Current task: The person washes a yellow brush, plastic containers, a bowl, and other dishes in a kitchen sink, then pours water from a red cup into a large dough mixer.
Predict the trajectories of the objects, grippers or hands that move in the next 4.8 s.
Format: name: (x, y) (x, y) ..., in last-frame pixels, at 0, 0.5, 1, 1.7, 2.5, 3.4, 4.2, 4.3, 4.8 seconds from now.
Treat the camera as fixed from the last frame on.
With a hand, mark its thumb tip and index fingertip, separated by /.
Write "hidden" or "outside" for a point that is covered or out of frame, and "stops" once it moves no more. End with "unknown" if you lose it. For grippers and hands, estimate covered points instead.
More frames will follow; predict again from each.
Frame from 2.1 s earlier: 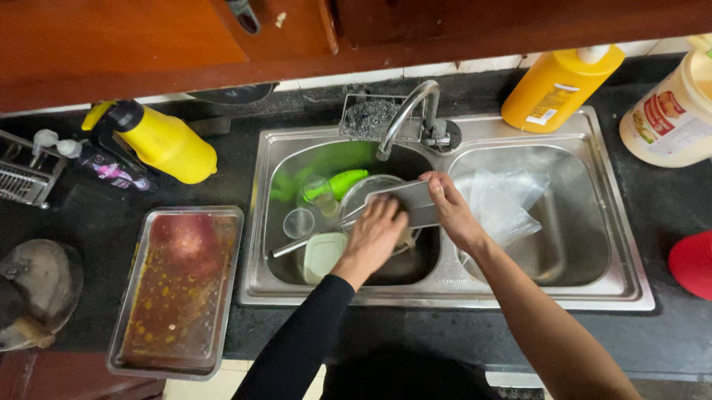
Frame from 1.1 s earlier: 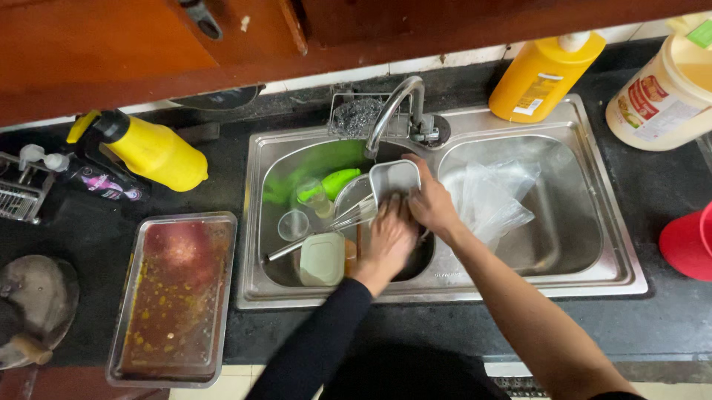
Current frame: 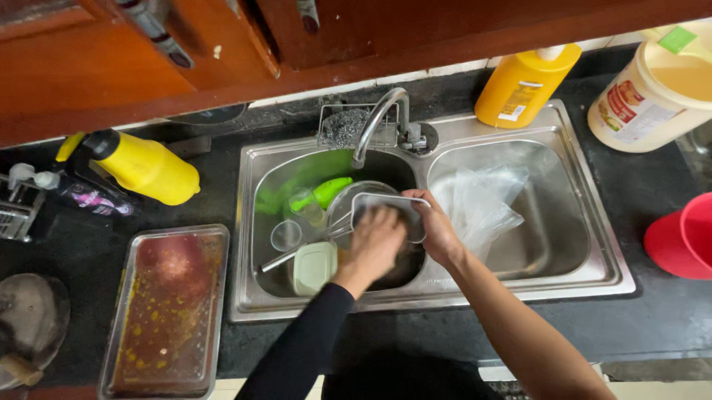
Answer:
clear rectangular plastic container: (392, 216) (394, 212) (397, 192) (382, 188) (407, 224) (407, 200) (408, 211) (405, 209) (427, 211)
brown scrubbing cloth: (384, 217) (391, 236) hidden hidden (367, 183) (382, 197) (366, 186) (371, 191) (393, 199)
left hand: (392, 241)/(397, 219) (389, 240)/(391, 222) (396, 231)/(403, 213) (405, 230)/(407, 218) (391, 185)/(380, 181) (389, 181)/(392, 177) (375, 180)/(378, 178) (367, 174)/(375, 173) (402, 190)/(411, 188)
right hand: (414, 201)/(404, 194) (418, 196)/(411, 189) (407, 199)/(410, 192) (411, 198)/(401, 191) (429, 192)/(433, 222) (446, 172)/(436, 208) (466, 176)/(452, 210) (459, 178)/(449, 211) (482, 179)/(448, 185)

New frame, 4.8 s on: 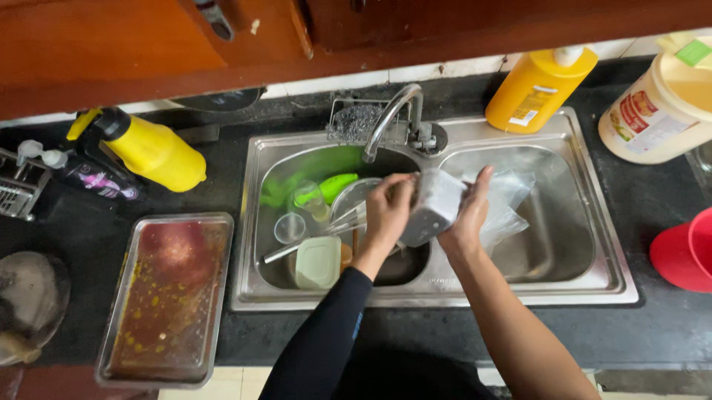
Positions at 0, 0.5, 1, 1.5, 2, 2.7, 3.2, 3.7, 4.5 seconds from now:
clear rectangular plastic container: (432, 207) (411, 194) (440, 202) (405, 209) (450, 227) (471, 223) (454, 216) stops
brown scrubbing cloth: (400, 191) (400, 193) (399, 195) (418, 198) (436, 201) (346, 235) (282, 248) (273, 251) (270, 244)
cream mug: (385, 226) (385, 226) (385, 226) (385, 226) (385, 226) (385, 226) (378, 221) (376, 228) (365, 222)
left hand: (411, 183)/(420, 181) (468, 210)/(467, 199) (404, 175)/(405, 170) (458, 226)/(454, 221) (455, 195)/(452, 192) (348, 214)/(354, 215) (269, 230)/(285, 228) (267, 227)/(277, 226) (271, 222)/(280, 222)
right hand: (491, 176)/(457, 180) (487, 180)/(460, 204) (490, 193)/(465, 193) (453, 212)/(442, 203) (478, 214)/(460, 216) (473, 216)/(475, 215) (381, 231)/(393, 216) (376, 244)/(396, 244) (358, 244)/(373, 229)

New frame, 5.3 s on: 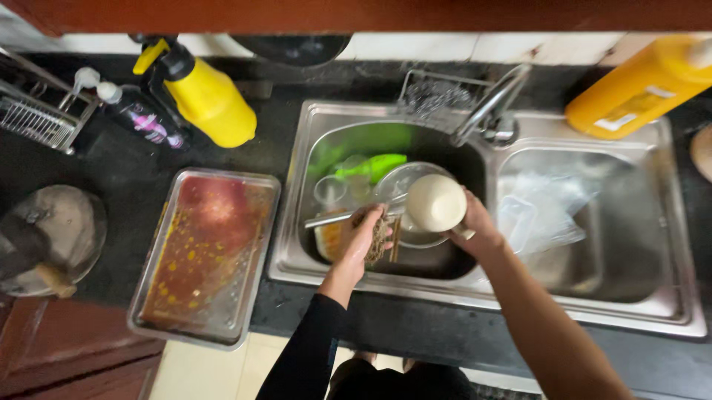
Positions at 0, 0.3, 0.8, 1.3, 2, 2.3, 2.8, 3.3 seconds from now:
brown scrubbing cloth: (377, 234) (410, 225) (408, 203) (410, 216) (438, 237) (443, 230) (440, 220) hidden
cream mug: (435, 203) (449, 209) (443, 213) (409, 214) (444, 236) (441, 223) (433, 205) (464, 212)
left hand: (382, 207)/(387, 210) (425, 193)/(426, 193) (427, 195)/(414, 190) (420, 243)/(424, 221) (428, 251)/(439, 246) (443, 252)/(457, 239) (428, 236)/(432, 234) (431, 225)/(441, 219)
right hand: (463, 189)/(448, 181) (483, 185)/(441, 192) (467, 208)/(473, 202) (431, 206)/(445, 209) (455, 225)/(443, 202) (458, 207)/(448, 196) (453, 210)/(452, 191) (481, 219)/(470, 214)

